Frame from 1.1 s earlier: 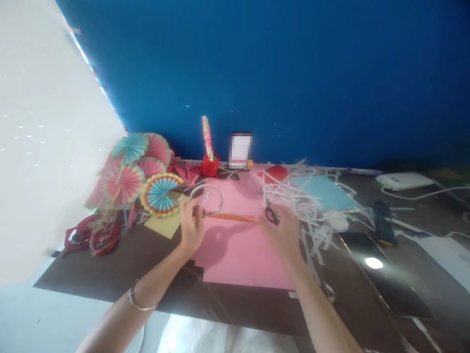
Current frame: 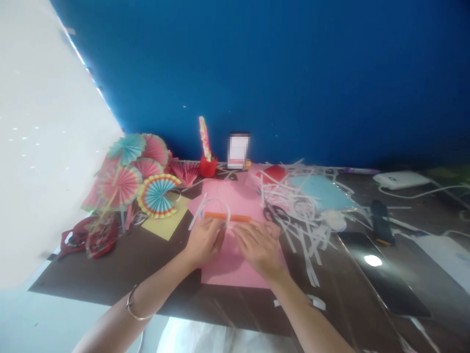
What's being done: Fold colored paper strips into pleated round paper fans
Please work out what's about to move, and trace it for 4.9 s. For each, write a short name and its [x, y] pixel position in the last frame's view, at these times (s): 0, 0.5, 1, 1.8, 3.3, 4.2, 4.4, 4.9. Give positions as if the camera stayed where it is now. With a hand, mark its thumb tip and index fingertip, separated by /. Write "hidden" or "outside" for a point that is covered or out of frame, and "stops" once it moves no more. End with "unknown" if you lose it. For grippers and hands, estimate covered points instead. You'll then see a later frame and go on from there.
orange folded paper strip: [228, 217] [228, 217] [230, 217] [227, 219] [223, 213] [216, 211] stops
thin white tape roll: [215, 214] [216, 214] [191, 204] [183, 203] stops
white tape backing strip: hidden hidden hidden [227, 230] [225, 221] [255, 275] stops
left hand: [222, 229]/[225, 228] [214, 223]/[217, 225] [204, 214]/[205, 203] [217, 216]/[222, 212] [214, 212]/[213, 205] stops
right hand: [239, 233]/[233, 231] [244, 235]/[235, 233] [247, 220]/[248, 203] [232, 229]/[234, 233] [236, 217]/[239, 216] [216, 213]/[219, 219] stops

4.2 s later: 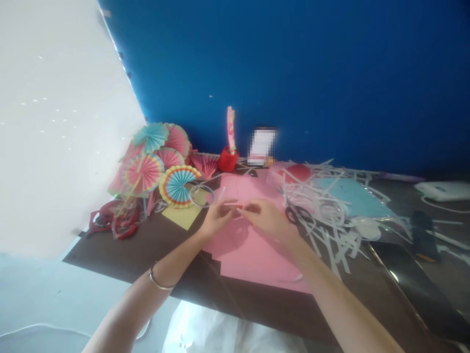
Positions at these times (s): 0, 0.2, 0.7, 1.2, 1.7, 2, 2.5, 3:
orange folded paper strip: [239, 207] [239, 207] [239, 207] [239, 206] [235, 201] [236, 200] [232, 200] [232, 200]
left hand: [238, 209]/[237, 201] [238, 210]/[238, 201] [237, 209]/[236, 201] [236, 208]/[235, 201] [231, 204]/[229, 201] [229, 203]/[227, 201] [229, 201]/[225, 201] [229, 200]/[223, 198]
right hand: [241, 209]/[243, 215] [241, 209]/[242, 215] [240, 208]/[242, 213] [241, 207]/[241, 211] [237, 207]/[233, 210] stops

